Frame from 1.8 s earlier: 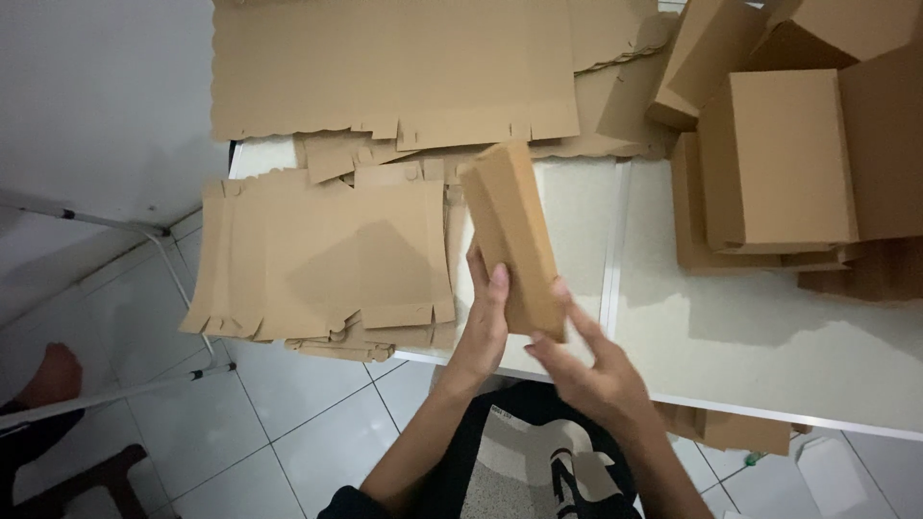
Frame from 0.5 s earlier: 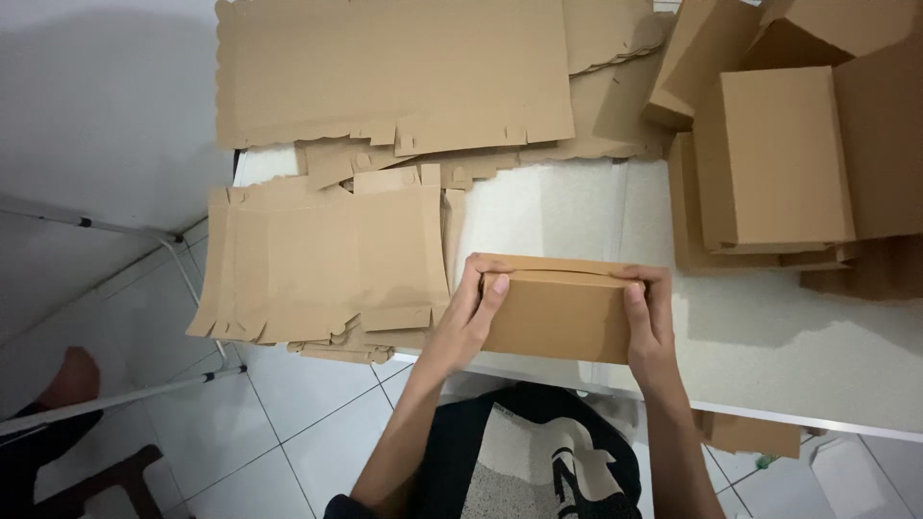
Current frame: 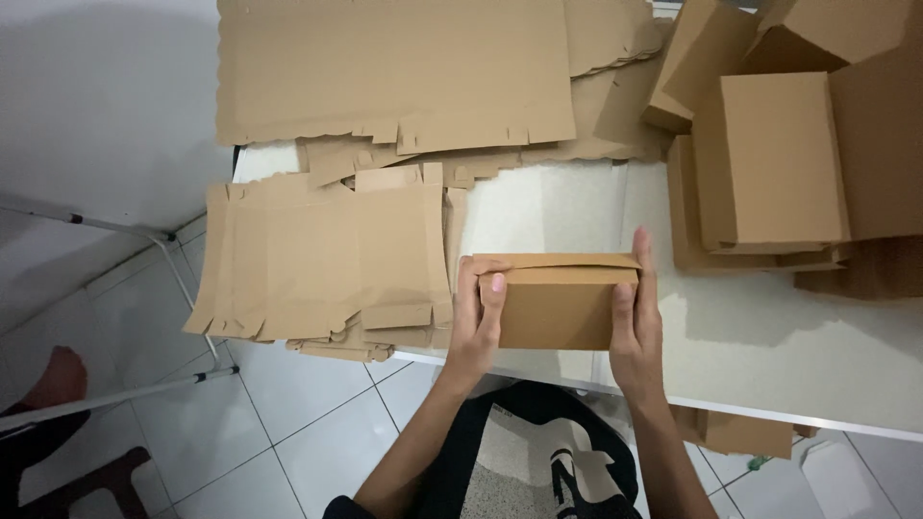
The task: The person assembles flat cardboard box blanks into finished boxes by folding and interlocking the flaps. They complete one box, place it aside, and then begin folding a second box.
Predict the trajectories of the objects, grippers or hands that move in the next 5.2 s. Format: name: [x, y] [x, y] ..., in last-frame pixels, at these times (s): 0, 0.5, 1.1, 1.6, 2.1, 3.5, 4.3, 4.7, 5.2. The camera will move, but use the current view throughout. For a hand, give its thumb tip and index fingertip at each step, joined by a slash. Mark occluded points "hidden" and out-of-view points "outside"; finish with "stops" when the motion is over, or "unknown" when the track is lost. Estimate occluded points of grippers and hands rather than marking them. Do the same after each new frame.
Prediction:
folded brown cardboard box: [557, 303] [580, 267] [555, 298] [528, 297] [574, 330] [545, 328] [550, 308] [502, 267] [552, 280]
left hand: [496, 274]/[505, 266] [560, 328]/[534, 287] [547, 332]/[531, 249] [543, 339]/[530, 278] [469, 302]/[493, 282] [485, 309]/[521, 260] [553, 316]/[530, 244] [456, 244]/[519, 234] [504, 254]/[468, 210]
right hand: [620, 284]/[642, 237] [600, 317]/[611, 261] [572, 334]/[586, 271] [543, 353]/[570, 269] [648, 295]/[628, 226] [567, 308]/[554, 276] [606, 251]/[586, 197] [505, 362]/[508, 292] [582, 346]/[604, 305]

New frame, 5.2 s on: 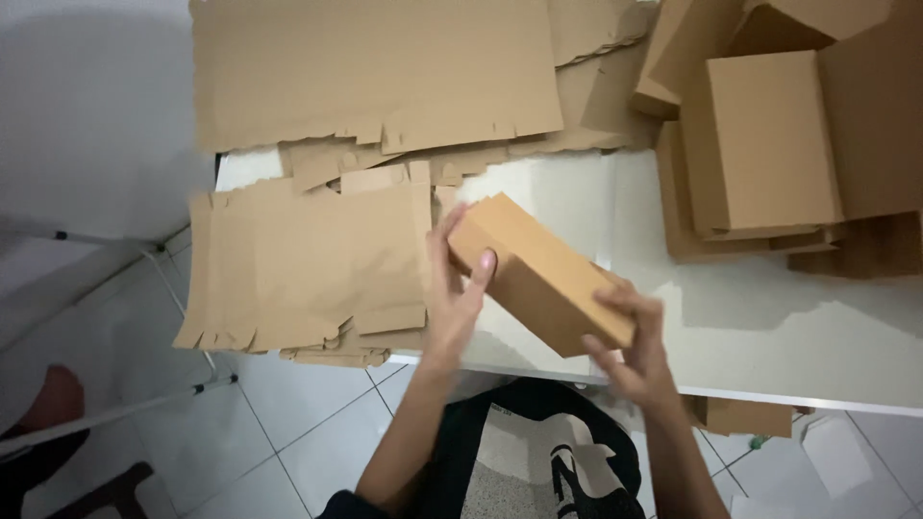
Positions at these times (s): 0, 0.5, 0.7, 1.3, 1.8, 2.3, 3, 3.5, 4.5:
folded brown cardboard box: [542, 275] [576, 313] [585, 298] [816, 172] [836, 108] stops
flat cardboard box blank: [320, 262] [320, 262] [320, 262] [320, 262] [320, 262] [320, 262] [336, 259] [326, 254] [510, 253]
left hand: [491, 253]/[454, 209] [502, 250]/[519, 231] [530, 223]/[543, 198] [710, 154]/[700, 118] [781, 238]/[811, 154] [754, 225]/[767, 136] [475, 282]/[425, 265] [445, 277]/[435, 266] [521, 301]/[519, 290]
right hand: [575, 341]/[596, 299] [657, 306]/[643, 270] [636, 347]/[667, 274] [892, 251]/outside [865, 233]/outside [768, 263]/[792, 247] [567, 310]/[567, 312] [551, 314]/[551, 314] [597, 271]/[606, 243]

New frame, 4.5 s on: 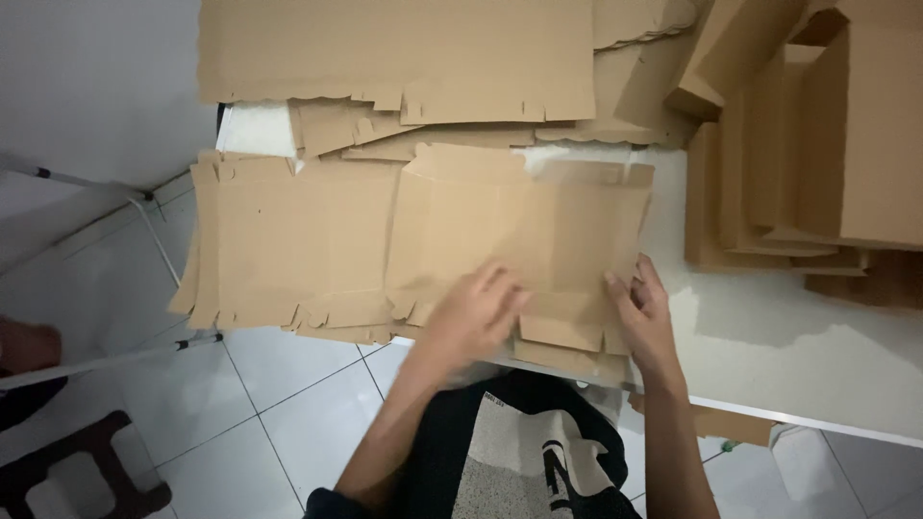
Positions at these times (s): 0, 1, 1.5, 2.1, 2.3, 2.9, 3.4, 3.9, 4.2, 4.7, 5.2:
flat cardboard box blank: [516, 248] [574, 212] [607, 177] [603, 156] [524, 176] [491, 228] [487, 234] [476, 237] [478, 240] [468, 243] [450, 248]
stack of flat cardboard blanks: [306, 245] [311, 241] [355, 261] [453, 289] [463, 325] [488, 263] [488, 263] [488, 263] [488, 263] [491, 262] [482, 263]
left hand: [526, 301]/[524, 288] [397, 325]/[404, 260] [444, 308]/[450, 272] [575, 350]/[571, 342] [545, 340]/[544, 329] [539, 343]/[565, 289] [577, 319]/[553, 300] [556, 270]/[549, 285] [563, 273]/[572, 255] [565, 272]/[571, 267] [589, 284]/[557, 265]
right hand: [604, 275]/[615, 247] [658, 249]/[667, 210] [691, 237]/[707, 200] [702, 215]/[720, 166] [628, 230]/[654, 194] [589, 239]/[595, 204] [606, 262]/[597, 247] [589, 288]/[591, 263] [575, 295]/[563, 267] [606, 286]/[596, 250] [597, 279]/[618, 245]

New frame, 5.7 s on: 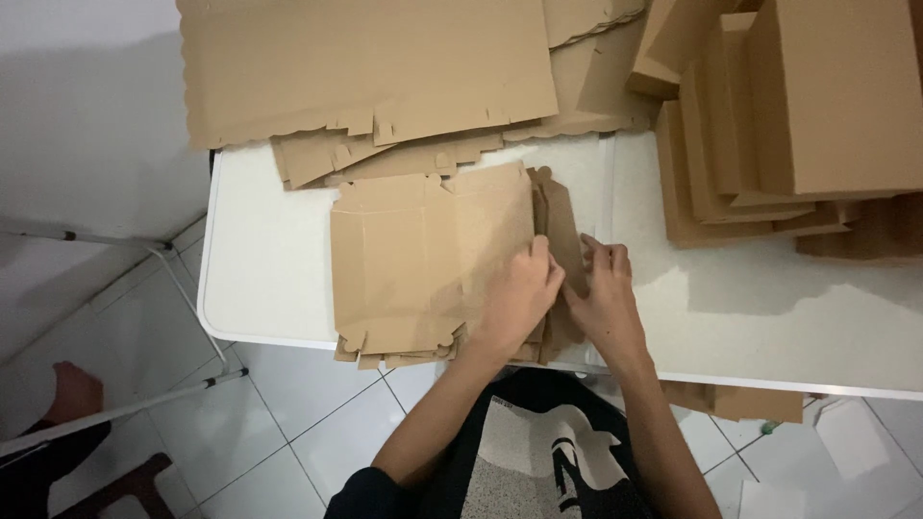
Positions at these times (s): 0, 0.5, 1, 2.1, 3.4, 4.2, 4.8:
flat cardboard box blank: [437, 262] [430, 264] [417, 264] [388, 262] [388, 269] [496, 260] [500, 261]
stack of flat cardboard blanks: [461, 270] [450, 270] [445, 273] [450, 279] [383, 286] [357, 286] [357, 286]
left hand: [547, 263]/[541, 263] [542, 263]/[529, 257] [495, 251]/[502, 262] [459, 286]/[459, 276] [472, 268]/[473, 253] [497, 255]/[483, 221] [522, 339]/[518, 275]
right hand: [563, 288]/[584, 238] [545, 292]/[548, 275] [555, 285]/[535, 254] [558, 270]/[561, 241] [523, 289]/[514, 260] [594, 263]/[609, 219] [546, 363]/[532, 285]

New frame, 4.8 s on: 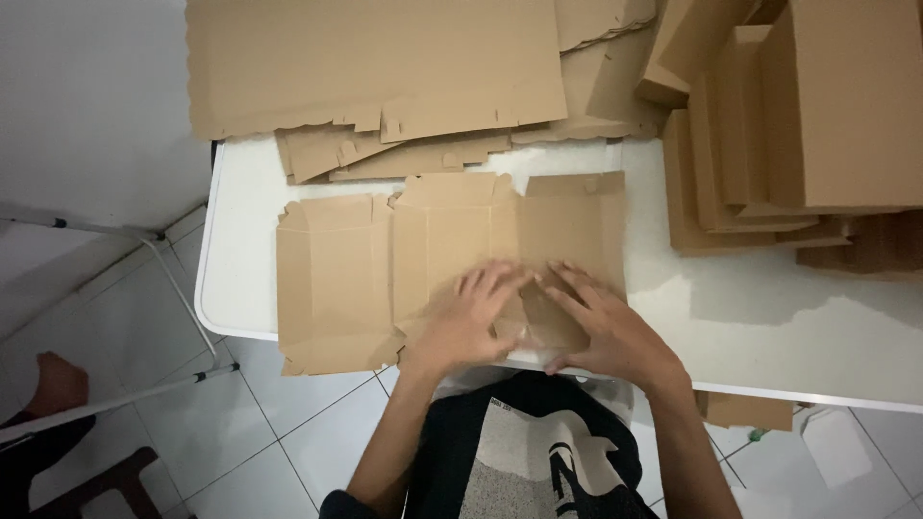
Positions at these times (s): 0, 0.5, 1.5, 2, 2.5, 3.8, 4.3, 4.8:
left hand: [527, 341]/[525, 277] [518, 307]/[517, 290] [518, 260]/[509, 205] [518, 231]/[529, 161] [528, 253]/[522, 217] [479, 248]/[504, 226] [494, 321]/[506, 225] [480, 295]/[506, 227]
right hand: [550, 366]/[539, 288] [557, 313]/[550, 279] [534, 319]/[542, 254] [544, 335]/[548, 261] [546, 325]/[542, 257] [514, 316]/[513, 235] [514, 316]/[508, 209] [514, 320]/[511, 208]

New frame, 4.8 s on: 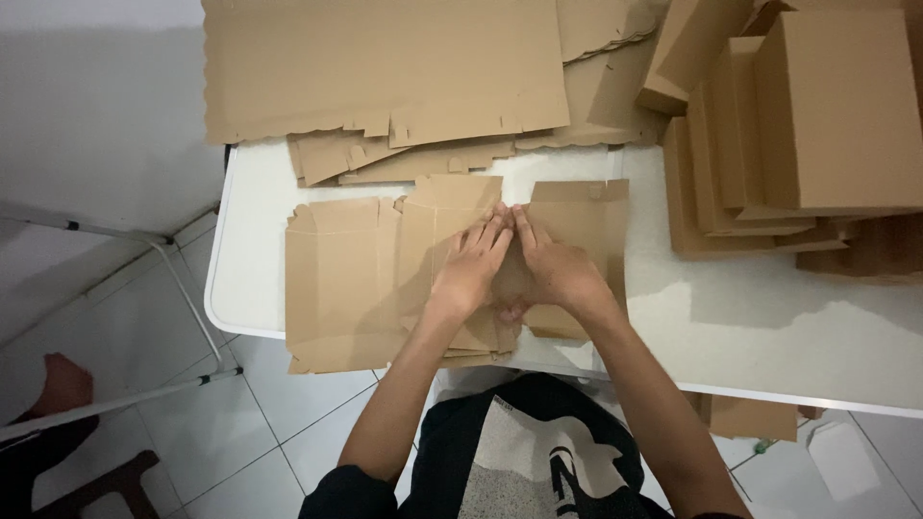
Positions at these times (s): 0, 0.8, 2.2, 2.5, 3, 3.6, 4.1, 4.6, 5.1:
flat cardboard box blank: [512, 265] [514, 266] [511, 269] [514, 271] [489, 267] [463, 269] [463, 270] [466, 269] [475, 270]
left hand: [484, 297]/[509, 230] [540, 252]/[537, 174] [529, 249]/[541, 227] [541, 223]/[553, 213] [534, 196]/[539, 198] [557, 286]/[546, 243] [559, 285]/[548, 239] [559, 280]/[548, 237] [531, 360]/[535, 310]
right hand: [518, 320]/[515, 211] [563, 245]/[576, 172] [573, 258]/[580, 207] [581, 260]/[588, 217] [556, 278]/[579, 229] [575, 223]/[581, 188] [557, 249]/[567, 224] [561, 249]/[571, 212] [570, 246]/[580, 223]

